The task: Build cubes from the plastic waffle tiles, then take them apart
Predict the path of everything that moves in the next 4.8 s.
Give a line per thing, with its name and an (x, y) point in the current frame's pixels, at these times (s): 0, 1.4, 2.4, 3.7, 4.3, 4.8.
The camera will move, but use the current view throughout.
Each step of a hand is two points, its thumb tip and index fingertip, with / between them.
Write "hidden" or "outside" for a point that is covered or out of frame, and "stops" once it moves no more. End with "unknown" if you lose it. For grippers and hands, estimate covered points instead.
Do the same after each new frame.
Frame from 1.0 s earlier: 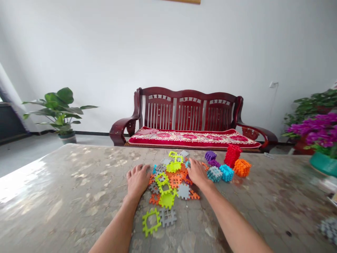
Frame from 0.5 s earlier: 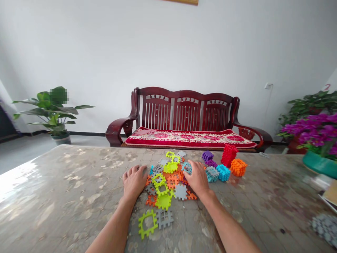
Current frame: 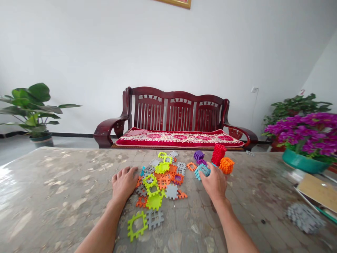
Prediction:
light blue open-centre waffle tile: hidden (191, 181) (189, 179) (202, 171) stops
gray four-hole waffle tile: hidden hidden (177, 180) (177, 180) (172, 183) (169, 187)
right hand: (203, 170)/(208, 163) (204, 173)/(208, 165) (190, 183)/(191, 170) (205, 172)/(205, 167) (178, 185)/(174, 179) (189, 181)/(183, 172)

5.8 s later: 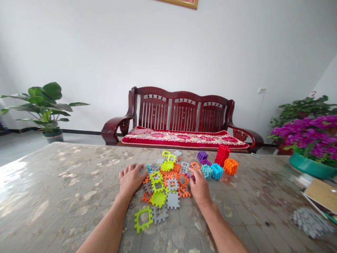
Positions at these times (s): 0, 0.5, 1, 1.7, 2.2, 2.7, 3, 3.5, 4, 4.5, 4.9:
purple waffle tile: (189, 176) (188, 182) (185, 182) (182, 182) (182, 184) (182, 187) (182, 187) (181, 192) (180, 195) stops
gray four-hole waffle tile: (172, 185) (172, 185) (172, 185) (172, 185) (172, 185) (171, 187) (171, 187) (170, 189) (169, 192) stops
gray four-hole waffle tile: (184, 167) (184, 167) (184, 167) (184, 167) (184, 167) (184, 167) (184, 169) (184, 173) (184, 174) (187, 172) (182, 180)
gray waffle tile: hidden hidden hidden hidden (182, 173) (183, 176) (182, 175) (181, 180) (179, 181) stops
solid gray waffle tile: (173, 200) (173, 200) (173, 200) (173, 200) (173, 200) (174, 205) (175, 205) (174, 210) (172, 216) stops
gray four-hole waffle tile: (160, 214) (160, 214) (160, 214) (160, 214) (160, 214) (160, 214) (160, 215) (158, 219) (156, 221) stops
solid lime green waffle tile: (158, 199) (158, 199) (158, 199) (158, 199) (158, 199) (157, 200) (156, 200) (153, 204) stops
orange triangular waffle tile: (184, 193) (184, 193) (184, 193) (184, 193) (184, 193) (184, 198) (184, 198) (183, 204) (182, 207) stops
right hand: (194, 179)/(188, 170) (196, 184)/(187, 171) (195, 187)/(186, 172) (187, 186)/(181, 176) (190, 178)/(183, 170) (190, 176)/(185, 166) (188, 175)/(184, 166) (191, 178)/(184, 167) (187, 178)/(187, 167) (190, 177)/(191, 164) (185, 185)/(186, 170)

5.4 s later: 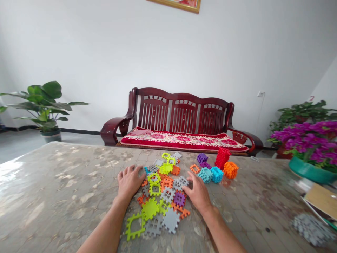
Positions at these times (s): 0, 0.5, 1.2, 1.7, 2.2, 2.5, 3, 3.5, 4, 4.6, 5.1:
gray waffle tile: (177, 184) (177, 184) (177, 184) (178, 184) (184, 182) (184, 181) (184, 181) (184, 182) (187, 179) (188, 179) (191, 178)
right hand: (185, 186)/(187, 172) (188, 186)/(190, 170) (189, 184)/(191, 170) (189, 189)/(178, 183) (191, 185)/(186, 184) (189, 183)/(186, 175) (189, 182)/(188, 173) (186, 186)/(183, 177) (189, 183)/(186, 173) (188, 183)/(186, 178) (168, 199)/(171, 185)

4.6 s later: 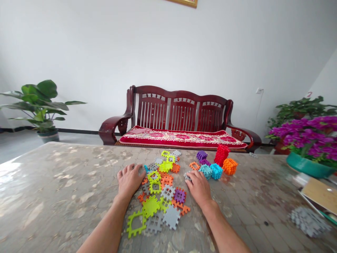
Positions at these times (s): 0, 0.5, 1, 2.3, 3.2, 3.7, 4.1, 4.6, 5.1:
gray four-hole waffle tile: (168, 192) (168, 192) (168, 193) (191, 175) (191, 174) (191, 174) hidden hidden hidden
solid gray waffle tile: (172, 216) (172, 216) (172, 216) (172, 216) (172, 216) (173, 217) (188, 174) (191, 173) (191, 173)
right hand: (188, 180)/(186, 176) (169, 196)/(171, 183) (170, 195)/(170, 185) (190, 179)/(193, 172) (176, 212)/(172, 197) (180, 227)/(168, 207) (188, 180)/(191, 173) (190, 177)/(198, 174) (191, 179)/(198, 178)

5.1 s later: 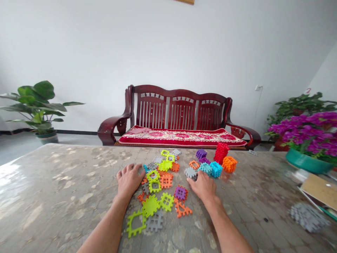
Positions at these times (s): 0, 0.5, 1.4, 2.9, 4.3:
gray four-hole waffle tile: (154, 221) (154, 221) (155, 222) (174, 184) (191, 171)
right hand: (190, 178)/(197, 176) (191, 179)/(198, 177) (155, 242)/(156, 208) (172, 193)/(175, 177) (183, 180)/(181, 176)

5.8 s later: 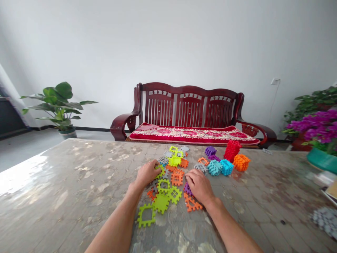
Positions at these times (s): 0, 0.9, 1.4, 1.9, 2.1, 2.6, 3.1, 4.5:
gray perforated waffle tile: hidden (165, 178) (165, 178) (166, 172) (176, 169) (188, 168) (200, 166) (201, 167)
left hand: (158, 170)/(159, 168) (159, 167)/(161, 165) (164, 186)/(167, 172) (169, 168)/(166, 170) (176, 166)/(174, 167) (172, 158)/(172, 159) (141, 161)/(141, 158) (156, 168)/(158, 160)
right hand: (189, 176)/(185, 179) (189, 176)/(185, 178) (189, 177)/(185, 179) (189, 176)/(185, 175) (186, 176)/(186, 166) (190, 174)/(191, 165) (200, 171)/(204, 163) (175, 167)/(174, 158)

